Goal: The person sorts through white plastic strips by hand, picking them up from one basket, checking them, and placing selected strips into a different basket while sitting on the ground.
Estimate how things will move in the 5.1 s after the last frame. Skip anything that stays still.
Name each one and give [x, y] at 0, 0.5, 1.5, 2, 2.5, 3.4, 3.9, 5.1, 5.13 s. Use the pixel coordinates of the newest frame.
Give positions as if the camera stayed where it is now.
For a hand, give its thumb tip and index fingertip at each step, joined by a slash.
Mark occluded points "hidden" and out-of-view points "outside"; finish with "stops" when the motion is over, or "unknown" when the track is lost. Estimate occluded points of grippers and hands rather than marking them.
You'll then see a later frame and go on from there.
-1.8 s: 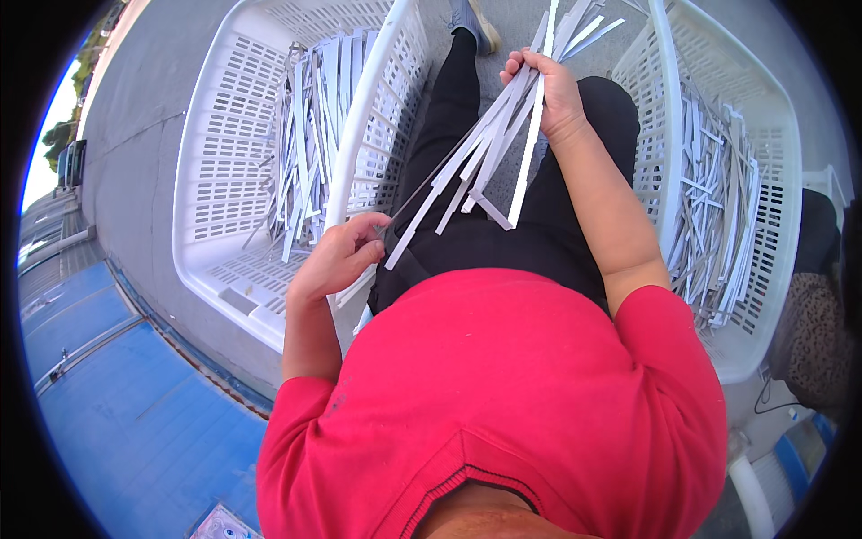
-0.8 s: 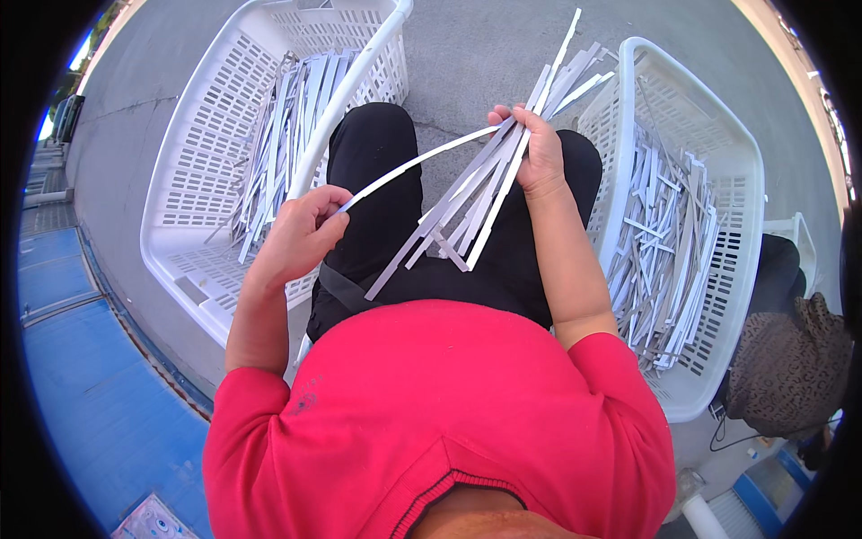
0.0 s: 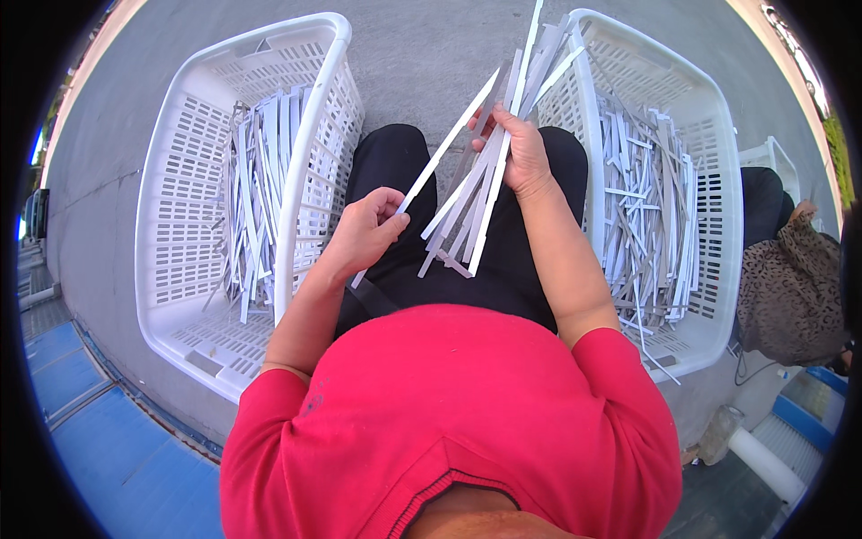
bundle of white plastic strips: [501, 146] [452, 116] [469, 97] [457, 93] [481, 93] [418, 99] [450, 85] [462, 113] [460, 114]
white plastic strip: [434, 162] [412, 147] [377, 136] hidden hidden [335, 177] [284, 204] hidden hidden
grey-white plastic strip: hidden hidden hidden [308, 102] [361, 100] [249, 91] [212, 93] hidden hidden
white plastic strip: hidden hidden hidden [414, 172] [408, 152] [371, 166] [352, 116] hidden hidden
left hand: [407, 217]/[404, 205] [411, 179]/[410, 187] [370, 155]/[374, 153] [213, 122]/[226, 98] unknown
right hand: [497, 105]/[488, 106] [438, 91]/[431, 94] [460, 71]/[454, 79] [437, 97]/[440, 110] [465, 77]/[462, 85] [388, 127]/[395, 134] [425, 62]/[418, 73] [469, 67]/[456, 68] [469, 67]/[455, 69]

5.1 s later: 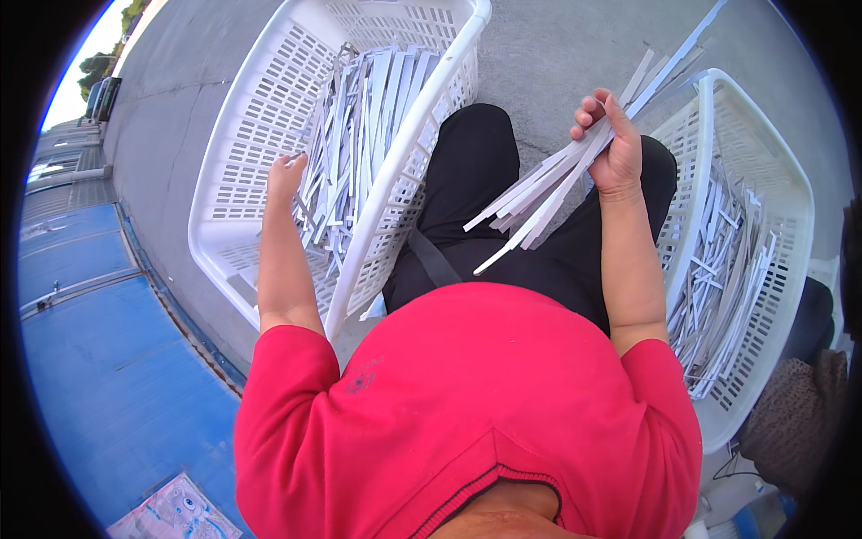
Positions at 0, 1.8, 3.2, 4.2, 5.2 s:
bundle of white plastic strips: [591, 143] [573, 148] [565, 148] [570, 145] [575, 156]
white plastic strip with bent tip: hidden [543, 139] [546, 141] [462, 55] [319, 135]
left hand: [304, 149]/[298, 151] [504, 164]/[504, 161] [521, 156]/[523, 152] [404, 122]/[407, 121] [301, 136]/[295, 126]
right hand: [615, 100]/[600, 96] [585, 119]/[578, 98] [565, 123]/[557, 104] [568, 115]/[562, 112] [583, 118]/[579, 113]

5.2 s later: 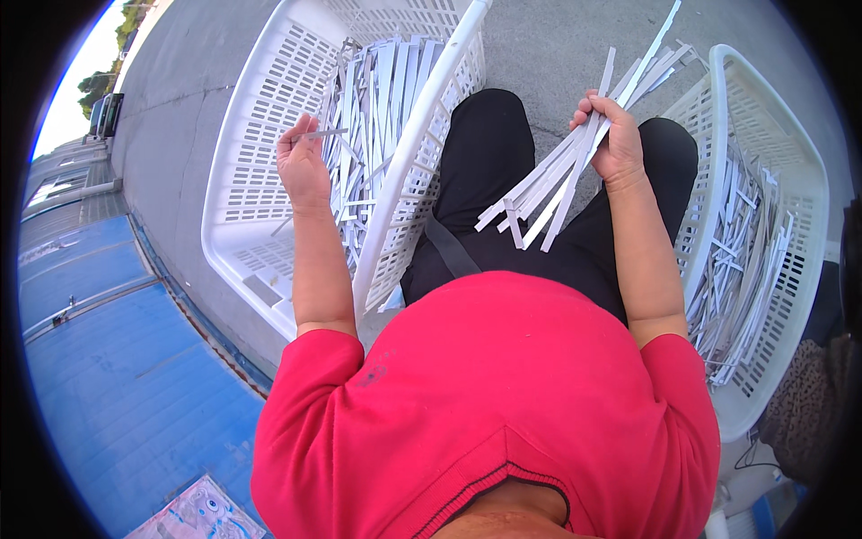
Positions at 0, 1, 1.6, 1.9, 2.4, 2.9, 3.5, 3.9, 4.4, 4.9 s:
bundle of white plastic strips: [587, 137] [578, 137] [573, 127] [573, 127] [587, 136] [581, 132] [580, 125] [570, 120] [576, 132] [576, 127]
white plastic strip: hidden hidden [530, 124] [523, 115] [396, 44] hidden hidden hidden hidden hidden
white plastic strip: hidden hidden hidden hidden hidden hidden [551, 149] [548, 125] [366, 68] hidden
left hand: [305, 136]/[298, 126] [525, 167]/[526, 161] [489, 144]/[491, 137] [475, 144]/[483, 128] [361, 137]/[359, 119] [449, 142]/[448, 125] [534, 177]/[533, 163] [514, 163]/[522, 161] [366, 122]/[373, 113] [476, 145]/[472, 130]
right hand: [593, 97]/[588, 94] [599, 92]/[588, 93] [576, 99]/[577, 88] [573, 102]/[571, 88] [591, 107]/[591, 96] [585, 100]/[581, 97] [582, 91]/[572, 99] [569, 95]/[559, 97] [581, 99]/[573, 101] [572, 93]/[565, 95]

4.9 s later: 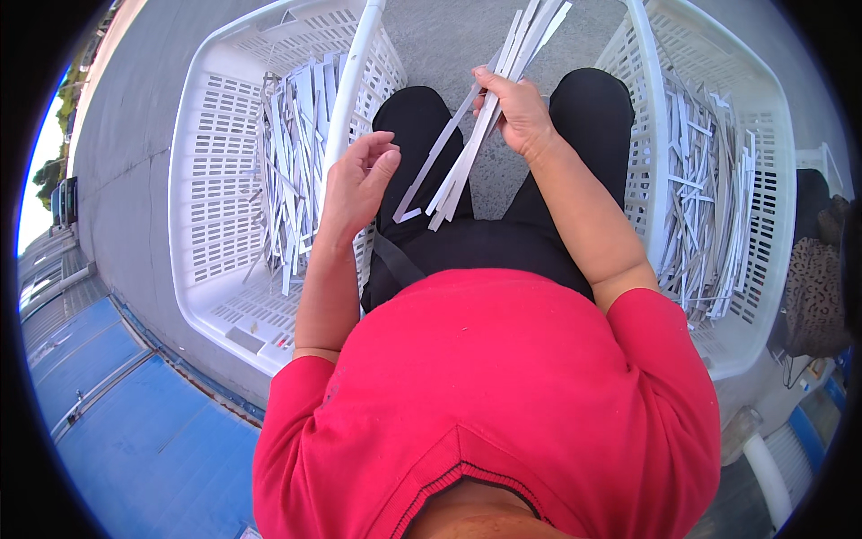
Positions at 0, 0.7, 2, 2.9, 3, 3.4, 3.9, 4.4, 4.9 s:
white plastic strip with hooked end: [444, 137] [337, 102] hidden hidden hidden hidden hidden hidden hidden
white plastic strip: hidden hidden hidden hidden hidden hidden [455, 118] [246, 126] [292, 156]
left hand: [394, 153]/[389, 139] [334, 114]/[348, 97] [315, 148]/[311, 138] [448, 173]/[454, 159] [449, 173]/[456, 161] [435, 171]/[441, 159] [412, 167]/[421, 164] [261, 198]/[253, 183] [292, 188]/[282, 178]
right hand: [480, 72]/[475, 76] [470, 73]/[459, 75] [513, 54]/[493, 62] [504, 55]/[487, 64] [501, 56]/[486, 64] [501, 62]/[487, 67] [499, 62]/[486, 70] [513, 66]/[502, 71] [506, 67]/[496, 74]

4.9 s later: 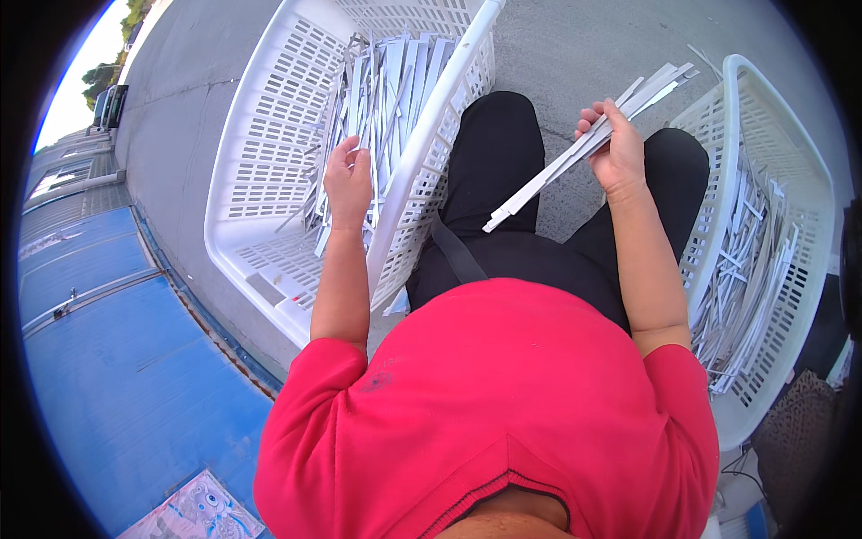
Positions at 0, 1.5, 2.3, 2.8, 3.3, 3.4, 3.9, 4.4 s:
bundle of white plastic strips: [593, 140] [578, 148] [577, 143] [581, 141] [581, 143] [582, 144] [581, 139] [569, 137]
left hand: [364, 153]/[355, 140] [360, 194]/[356, 188] [334, 185]/[331, 183] [340, 216]/[343, 216] [385, 202]/[369, 197] [387, 202]/[370, 196] [360, 199]/[357, 189] [336, 183]/[332, 180]
right hand: [608, 103]/[596, 107] [590, 107]/[579, 113] [587, 104]/[579, 110] [590, 104]/[581, 110] [590, 105]/[581, 112] [591, 106]/[582, 112] [584, 103]/[577, 109] [580, 98]/[567, 105]

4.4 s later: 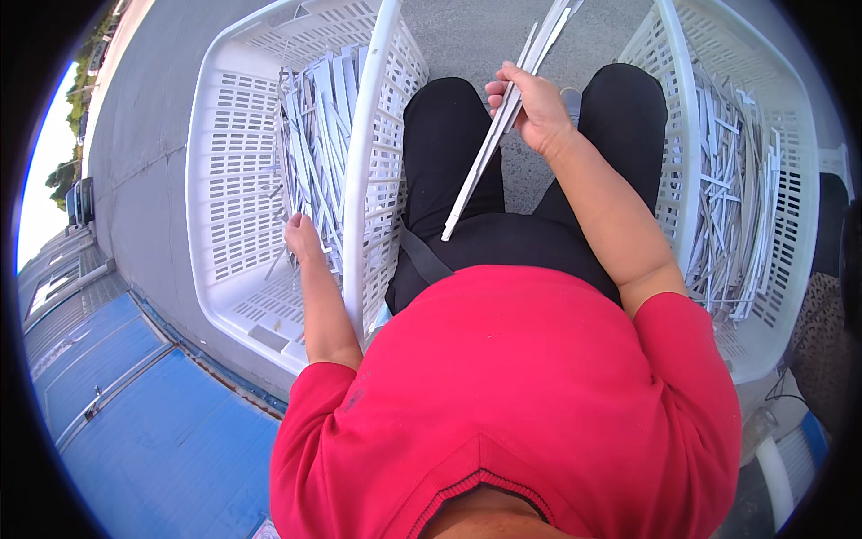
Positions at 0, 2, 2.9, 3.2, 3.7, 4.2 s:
white plastic strip: hidden hidden [278, 105] [297, 163] hidden hidden
white plastic strip: hidden hidden hidden hidden [494, 138] [474, 126]
left hand: [304, 218]/[301, 215] [468, 183]/[456, 159] [297, 174]/[301, 164] [318, 209]/[307, 206] [451, 183]/[442, 161] [436, 176]/[443, 173]
right hand: [507, 65]/[497, 76] [524, 62]/[509, 73] [519, 65]/[510, 73] [515, 69]/[506, 78] stops

